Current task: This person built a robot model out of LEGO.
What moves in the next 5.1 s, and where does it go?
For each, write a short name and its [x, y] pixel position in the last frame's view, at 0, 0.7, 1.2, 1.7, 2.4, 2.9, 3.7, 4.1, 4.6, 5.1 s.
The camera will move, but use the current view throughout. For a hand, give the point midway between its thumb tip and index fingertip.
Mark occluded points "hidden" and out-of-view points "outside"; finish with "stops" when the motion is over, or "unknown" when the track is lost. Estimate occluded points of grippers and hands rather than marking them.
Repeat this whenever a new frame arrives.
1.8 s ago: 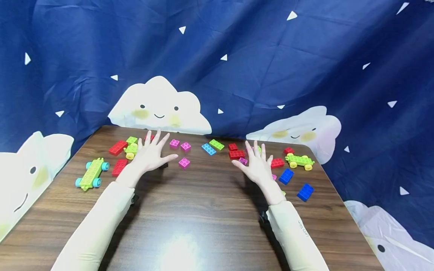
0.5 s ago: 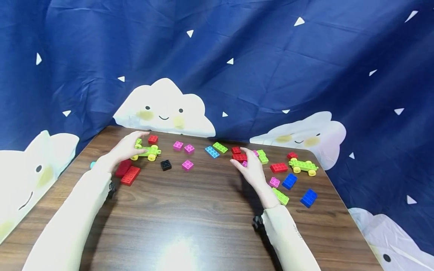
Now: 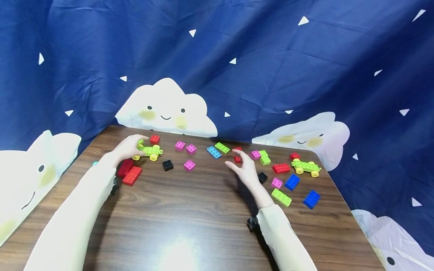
lime green car base with yellow wheels: [149, 152] [149, 152] [152, 149] [159, 144] [187, 149] [202, 164] [204, 178] [202, 185] [200, 189] [199, 191]
left hand: [152, 146] [153, 151] [155, 149] [163, 145] [189, 150] [204, 165] [208, 179] [203, 184] [203, 189] [202, 192]
right hand: [234, 156] [230, 158] [230, 158] [228, 156] [217, 156] [214, 163] [214, 178] [210, 184] [210, 190] [209, 192]

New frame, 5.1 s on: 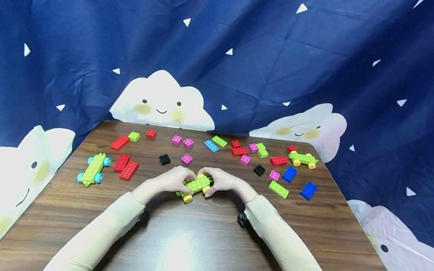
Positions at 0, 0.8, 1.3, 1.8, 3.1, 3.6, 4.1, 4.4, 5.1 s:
left hand: [200, 186] [200, 189] [194, 180] [197, 184] [195, 186] [191, 189] [192, 190] [193, 190] [191, 185]
right hand: [206, 186] [207, 183] [211, 179] [212, 185] [208, 178] [203, 177] [202, 175] [202, 175] [200, 181]

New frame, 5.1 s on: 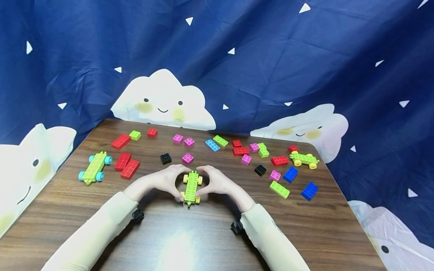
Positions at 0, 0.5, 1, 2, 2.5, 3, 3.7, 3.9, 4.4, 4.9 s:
pink square brick: [188, 158] [188, 158] [188, 158] [188, 158] [188, 158] [188, 159] [188, 159] [190, 160] [190, 166] [191, 173]
left hand: [192, 184] [193, 186] [193, 172] [195, 157] [193, 159] [193, 160] [192, 162] [194, 163] [194, 168] [196, 175]

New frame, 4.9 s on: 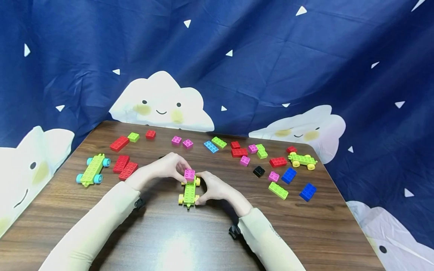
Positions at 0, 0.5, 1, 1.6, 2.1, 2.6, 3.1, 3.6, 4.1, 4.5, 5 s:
right hand: [201, 188] [201, 188] [201, 188] [200, 179] stops

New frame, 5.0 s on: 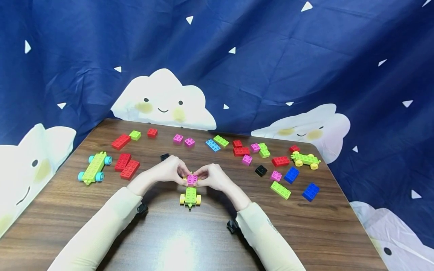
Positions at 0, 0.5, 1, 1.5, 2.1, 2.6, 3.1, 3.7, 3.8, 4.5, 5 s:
right hand: [199, 180] [199, 180] [199, 180] [199, 181] [198, 180] [201, 179] [221, 166] [260, 161] [268, 163] [286, 180] [286, 189]

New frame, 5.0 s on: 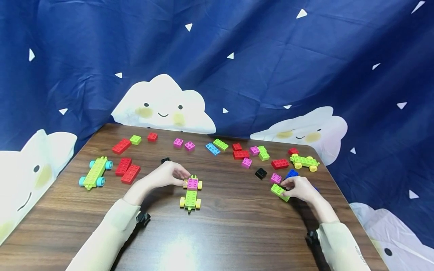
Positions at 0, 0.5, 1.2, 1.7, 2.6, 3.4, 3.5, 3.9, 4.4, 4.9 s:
long lime green brick: [280, 192] [280, 192] [279, 192] [268, 176] [218, 159] [200, 160] [201, 160] [200, 161] stops
left hand: [193, 180] [193, 180] [193, 180] [194, 177] [202, 162] stops
right hand: [286, 191] [286, 194] [285, 193] [273, 177] [224, 160] [205, 163] [205, 163] [205, 164] [208, 159] [213, 159]

